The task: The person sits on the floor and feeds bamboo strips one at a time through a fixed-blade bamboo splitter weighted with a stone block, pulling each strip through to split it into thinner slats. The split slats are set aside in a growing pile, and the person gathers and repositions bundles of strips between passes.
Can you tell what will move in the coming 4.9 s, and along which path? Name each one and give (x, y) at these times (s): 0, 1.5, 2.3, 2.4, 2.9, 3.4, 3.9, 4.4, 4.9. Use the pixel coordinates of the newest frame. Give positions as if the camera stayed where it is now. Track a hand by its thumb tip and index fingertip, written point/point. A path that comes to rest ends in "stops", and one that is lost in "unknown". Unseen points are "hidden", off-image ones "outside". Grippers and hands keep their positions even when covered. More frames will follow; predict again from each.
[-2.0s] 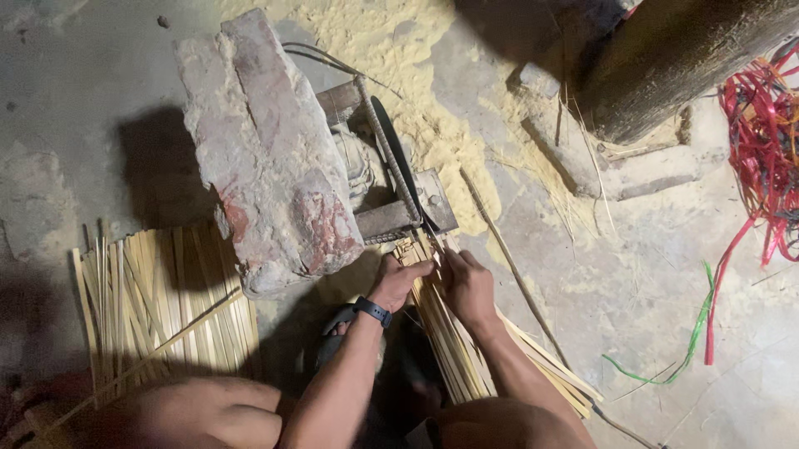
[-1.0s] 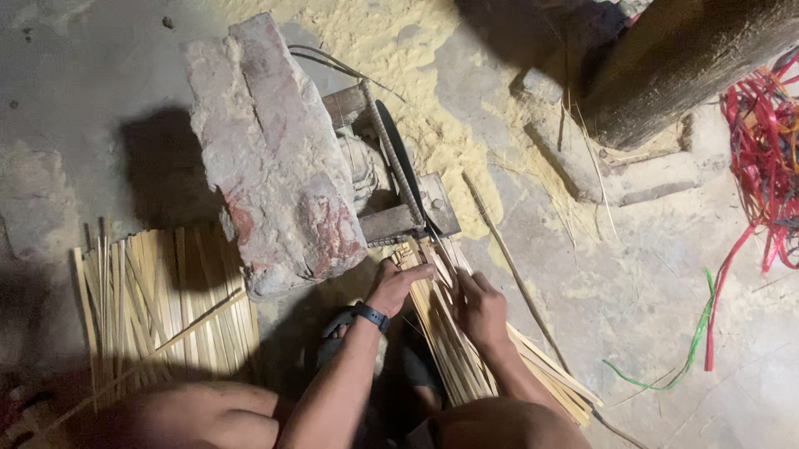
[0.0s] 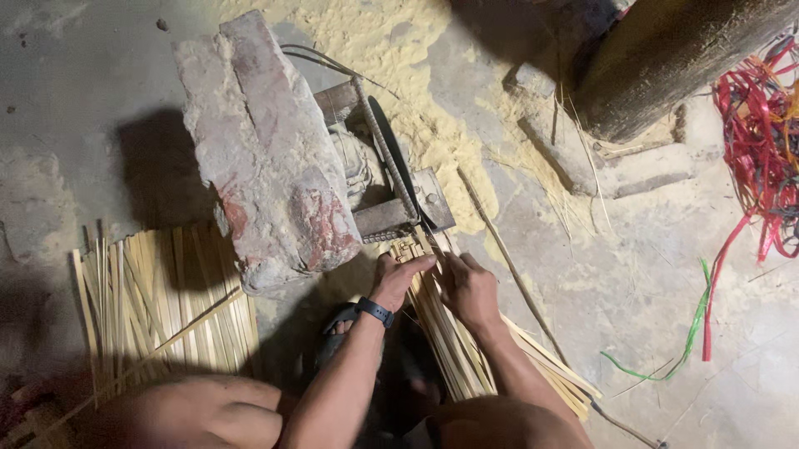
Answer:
left hand: (431, 262)/(428, 257) (425, 268)/(427, 251) (427, 262)/(384, 259) (426, 260)/(382, 256) (428, 259)/(399, 256) (425, 260)/(426, 254) (432, 264)/(430, 252) (434, 267)/(419, 261) (429, 258)/(418, 263)
right hand: (449, 273)/(446, 256) (443, 262)/(441, 250) (464, 299)/(461, 287) (460, 289)/(457, 274) (459, 291)/(461, 272) (443, 262)/(440, 247) (458, 289)/(456, 282) (454, 300)/(455, 281) (442, 262)/(439, 245)

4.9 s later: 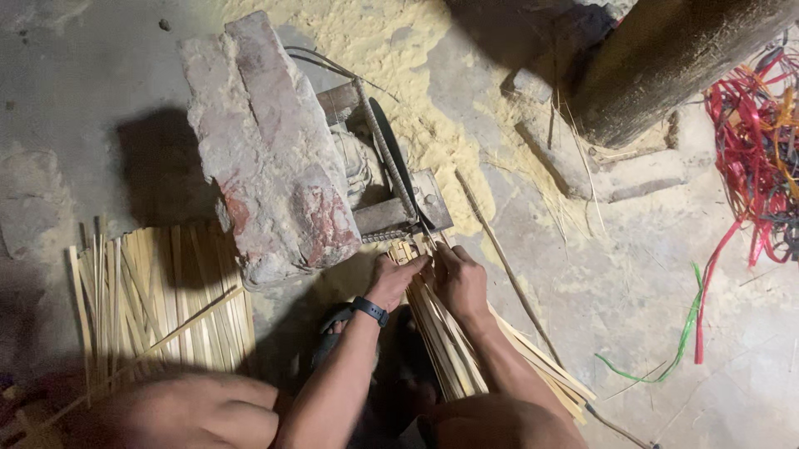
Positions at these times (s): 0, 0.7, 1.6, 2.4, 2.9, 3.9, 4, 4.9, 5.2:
right hand: (439, 261)/(437, 244) (441, 271)/(438, 247) (455, 282)/(454, 265) (442, 261)/(442, 249) (447, 277)/(442, 260) (465, 301)/(459, 289) (461, 293)/(455, 276) (439, 258)/(437, 247) (457, 290)/(457, 273)

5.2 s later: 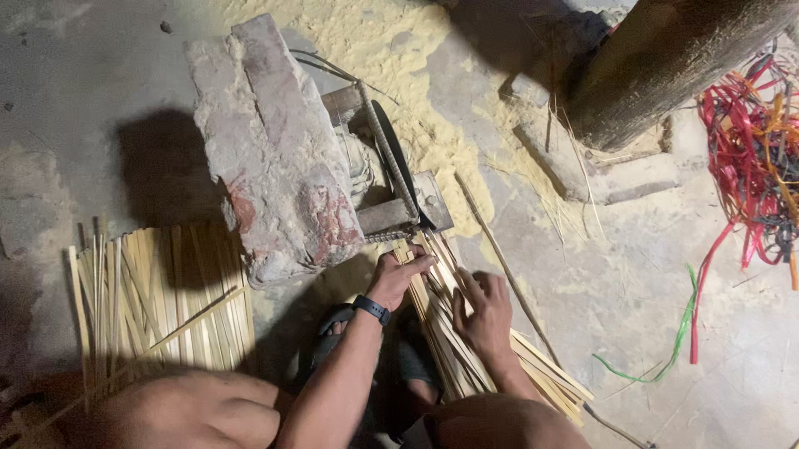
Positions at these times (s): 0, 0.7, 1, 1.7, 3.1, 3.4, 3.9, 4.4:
right hand: (459, 289)/(459, 272) (459, 290)/(460, 274) (452, 299)/(450, 288) (440, 261)/(442, 259) (461, 285)/(455, 268) (439, 259)/(437, 253) (453, 277)/(449, 274) (450, 304)/(458, 280)

